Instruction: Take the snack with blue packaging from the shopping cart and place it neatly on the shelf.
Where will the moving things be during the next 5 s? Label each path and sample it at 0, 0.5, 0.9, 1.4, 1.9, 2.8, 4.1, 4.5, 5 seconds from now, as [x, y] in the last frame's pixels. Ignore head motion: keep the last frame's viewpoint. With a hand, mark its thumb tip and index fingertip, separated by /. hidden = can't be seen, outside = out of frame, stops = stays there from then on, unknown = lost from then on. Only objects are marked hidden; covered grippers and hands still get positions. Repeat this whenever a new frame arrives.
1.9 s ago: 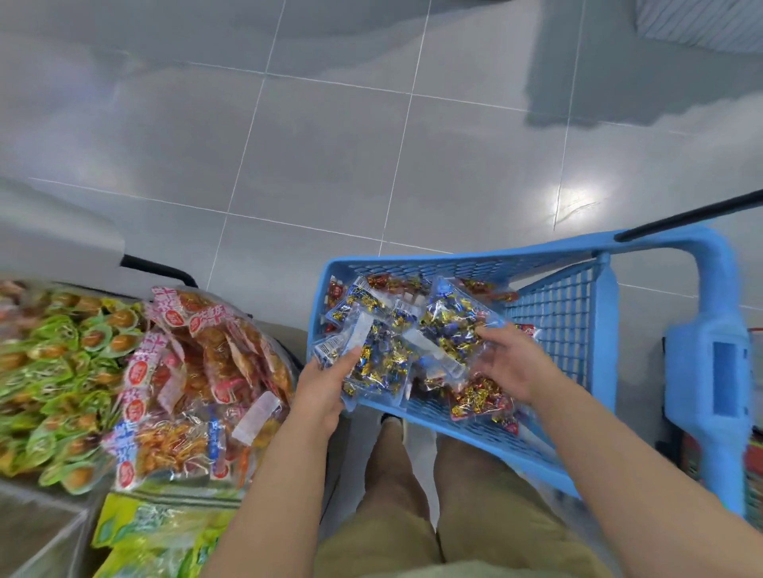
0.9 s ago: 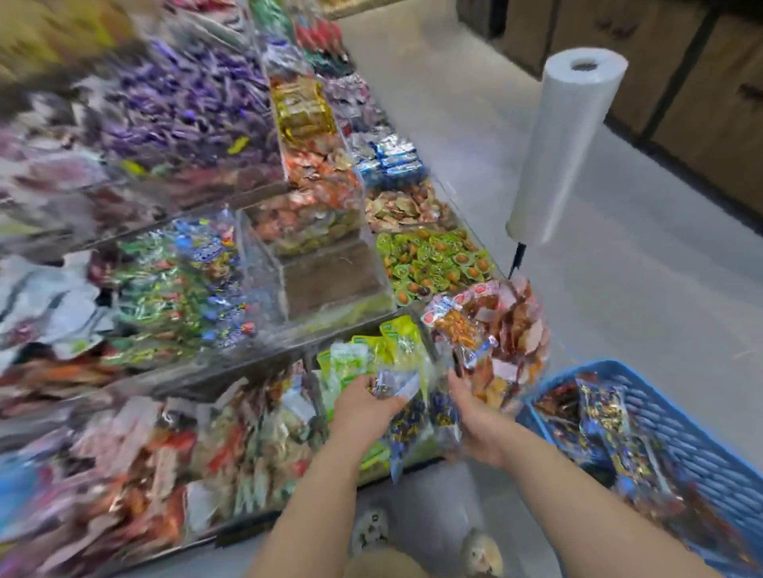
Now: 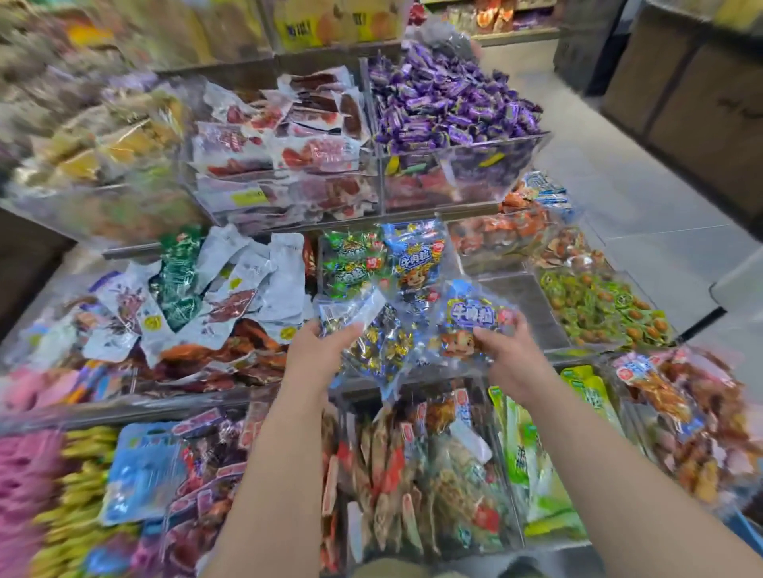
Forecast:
blue snack packet: [466, 322] [415, 263] [414, 260] [408, 256] [411, 235] hidden hidden hidden hidden
blue snack packet: [385, 348] [360, 318] [372, 309] [367, 304] [389, 287] [427, 273] [412, 275] [411, 285] hidden
blue snack packet: [354, 330] [324, 305] [333, 295] [330, 296] [354, 295] [362, 307] [362, 307] [365, 298] [406, 259]
left hand: [360, 316]/[311, 313] [331, 286]/[285, 293] [342, 276]/[300, 283] [337, 274]/[308, 280] [363, 254]/[341, 275] [348, 274]/[340, 281] [350, 275]/[340, 283] [352, 270]/[350, 279] [364, 239]/[379, 258]
right hand: [473, 330]/[493, 308] [420, 270]/[440, 254] [420, 301]/[408, 248] [419, 276]/[411, 232] [440, 267]/[426, 229] [429, 260]/[422, 240] [410, 306]/[400, 239] [410, 305]/[398, 234] [424, 273]/[420, 262]

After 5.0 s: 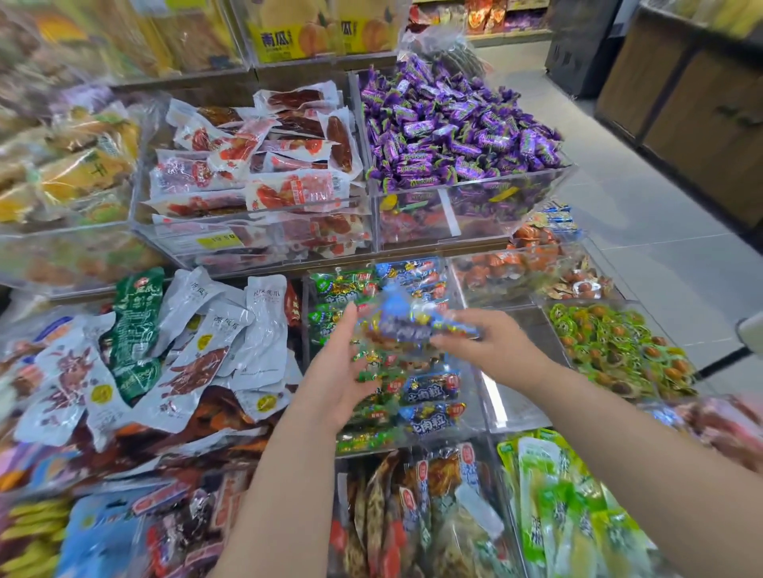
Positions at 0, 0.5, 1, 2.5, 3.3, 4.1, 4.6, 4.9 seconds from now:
blue snack packet: [408, 325] [438, 359] [425, 332] [416, 344] [421, 364] hidden hidden hidden
left hand: [356, 301]/[374, 316] [434, 356]/[417, 344] [401, 378]/[392, 346] [396, 369]/[376, 325] outside outside outside outside
right hand: [429, 341]/[424, 332] [443, 364]/[433, 317] [430, 323]/[411, 289] [396, 376]/[385, 320] outside outside outside outside

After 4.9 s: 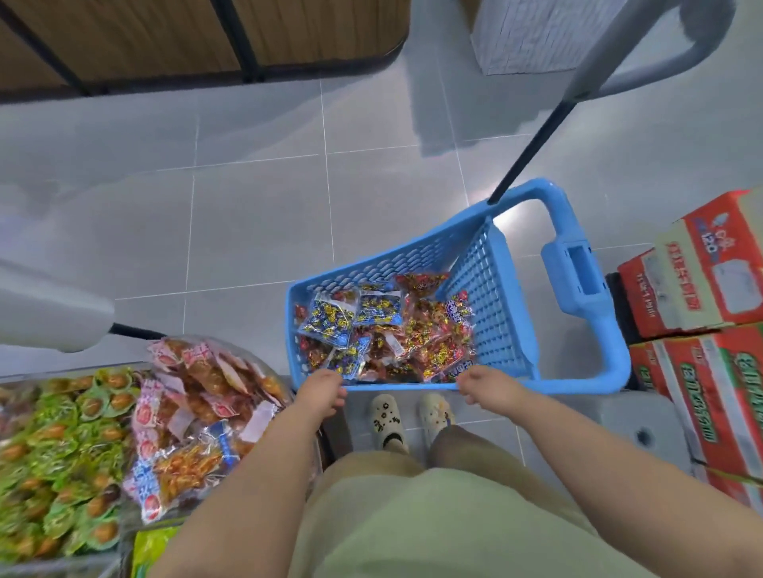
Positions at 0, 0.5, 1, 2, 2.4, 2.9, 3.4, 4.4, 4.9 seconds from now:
blue snack packet: [379, 310] [379, 310] [383, 320] [354, 361] [345, 360] [323, 362] [305, 371] hidden hidden
blue snack packet: hidden hidden hidden [382, 288] [370, 314] [346, 369] [331, 370] outside outside
blue snack packet: [329, 319] [329, 319] [329, 319] [329, 319] [329, 319] [329, 319] [318, 319] outside outside
left hand: [337, 379]/[342, 383] [330, 347]/[333, 352] [343, 328]/[348, 343] [352, 352]/[341, 349] [326, 337]/[329, 345] [340, 357]/[325, 357] [324, 359]/[306, 366] outside outside
right hand: [460, 378]/[461, 391] [400, 308]/[405, 319] [398, 323]/[400, 331] [383, 282]/[381, 277] [383, 300]/[378, 298] [340, 299]/[344, 289] [328, 328]/[336, 313] outside outside

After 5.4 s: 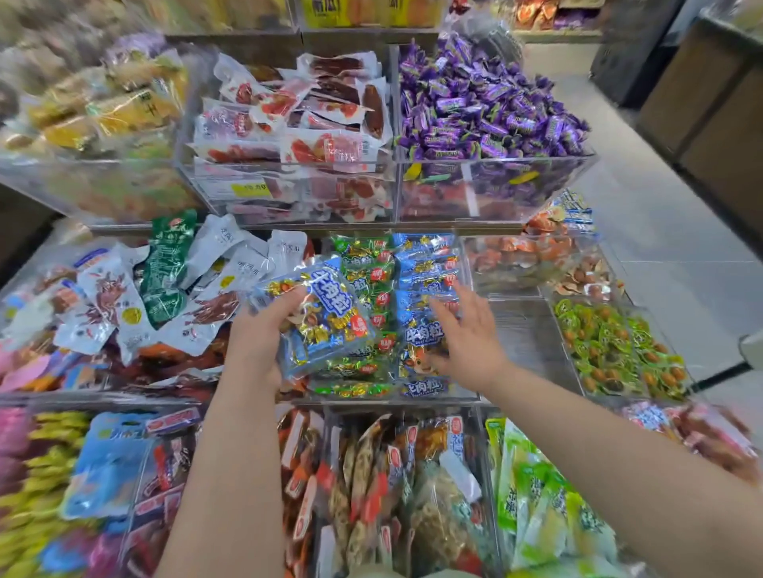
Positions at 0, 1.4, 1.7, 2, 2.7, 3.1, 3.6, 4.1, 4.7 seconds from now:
blue snack packet: hidden [394, 301] [373, 313] [342, 305] [337, 301] [343, 303] [346, 309] [351, 314] [387, 333]
blue snack packet: [320, 315] [422, 327] [486, 298] [433, 349] [425, 334] [422, 341] [422, 341] [424, 336] [435, 328]
blue snack packet: [424, 334] hidden [425, 299] [425, 299] [425, 299] [425, 299] [425, 299] [425, 299] hidden
left hand: [313, 285]/[283, 283] [425, 310]/[406, 296] [360, 280]/[349, 281] [320, 279]/[313, 283] [317, 277]/[307, 285] [325, 282]/[320, 280] [329, 287]/[322, 286] [335, 289]/[321, 284] [371, 317]/[367, 307]
right hand: [421, 354]/[430, 295] [438, 322]/[449, 284] [493, 295]/[503, 269] [447, 339]/[416, 320] [424, 325]/[411, 297] [427, 354]/[407, 308] [419, 360]/[406, 294] [421, 337]/[400, 304] [421, 328]/[433, 291]

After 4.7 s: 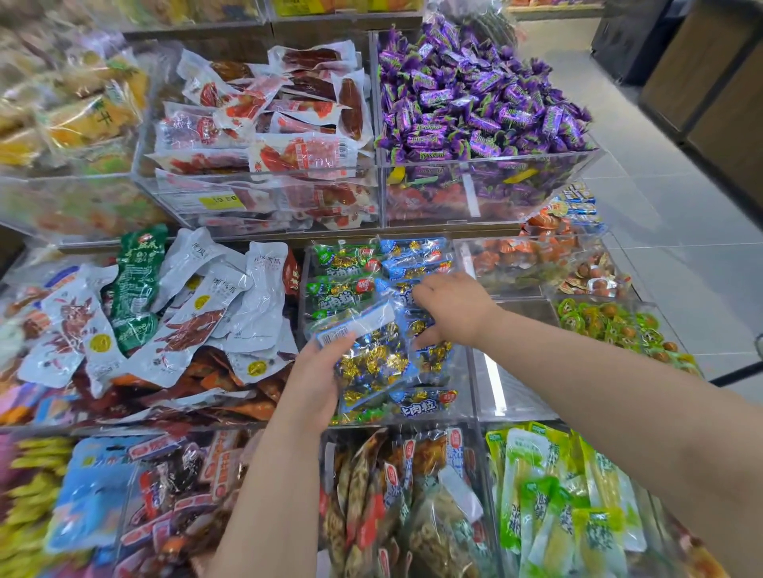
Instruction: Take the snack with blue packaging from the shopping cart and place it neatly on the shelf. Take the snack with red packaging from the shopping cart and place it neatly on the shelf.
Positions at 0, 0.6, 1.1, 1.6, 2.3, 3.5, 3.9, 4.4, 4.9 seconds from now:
blue snack packet: [372, 356] [422, 342] [425, 340] [481, 306] [432, 383] [422, 381] [430, 394] [430, 394] hidden
left hand: [356, 336]/[351, 327] [400, 325]/[407, 307] [410, 333]/[407, 305] [432, 379]/[405, 319] [428, 358]/[426, 288] [420, 392]/[420, 295] [451, 366]/[429, 296] [569, 539]/[571, 552] outside
right hand: [413, 343]/[424, 302] [434, 364]/[444, 340] [447, 401]/[431, 345] [497, 317]/[512, 303] [453, 373]/[425, 358] [420, 371]/[431, 300] [462, 338]/[464, 315] outside outside

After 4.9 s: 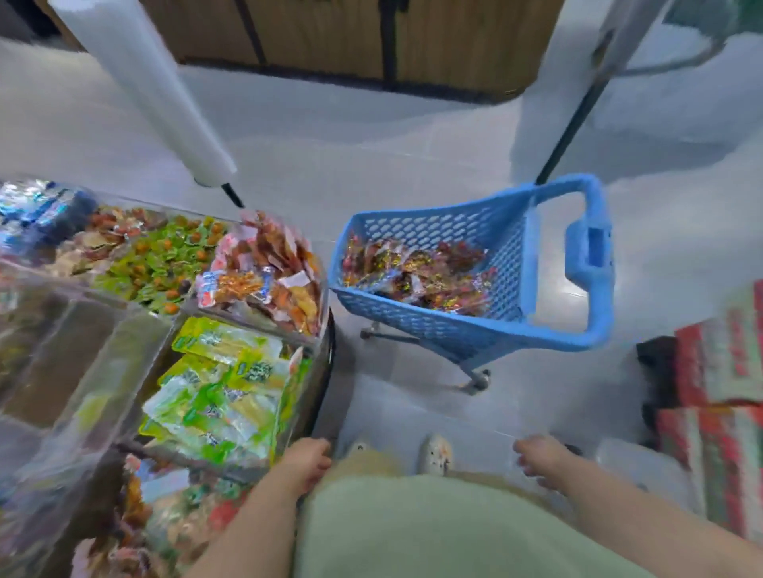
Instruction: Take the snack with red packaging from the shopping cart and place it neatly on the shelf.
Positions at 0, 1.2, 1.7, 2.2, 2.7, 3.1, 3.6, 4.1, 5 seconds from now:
blue snack packet: hidden [384, 264] [382, 266] [410, 249] [395, 263] [374, 260] hidden hidden hidden
red snack packet: hidden [422, 264] [422, 264] [422, 264] [422, 264] [424, 261] [399, 259] [379, 272] [350, 241]
red snack packet: hidden [433, 285] [433, 285] [433, 285] [433, 285] [433, 285] [429, 279] [425, 274] [397, 210]
left hand: [325, 448]/[330, 456] [376, 261]/[374, 259] [377, 281]/[375, 271] [405, 243]/[410, 241] [385, 255]/[381, 261] [363, 254]/[360, 258] [376, 235]/[383, 246] [381, 259]/[372, 260] [351, 228]/[346, 229]
right hand: [521, 453]/[520, 458] [479, 282]/[473, 288] [451, 287]/[446, 295] [424, 249]/[426, 254] [430, 253]/[449, 257] [442, 253]/[447, 258] [413, 245]/[413, 245] [413, 277]/[443, 273] [403, 211]/[398, 199]

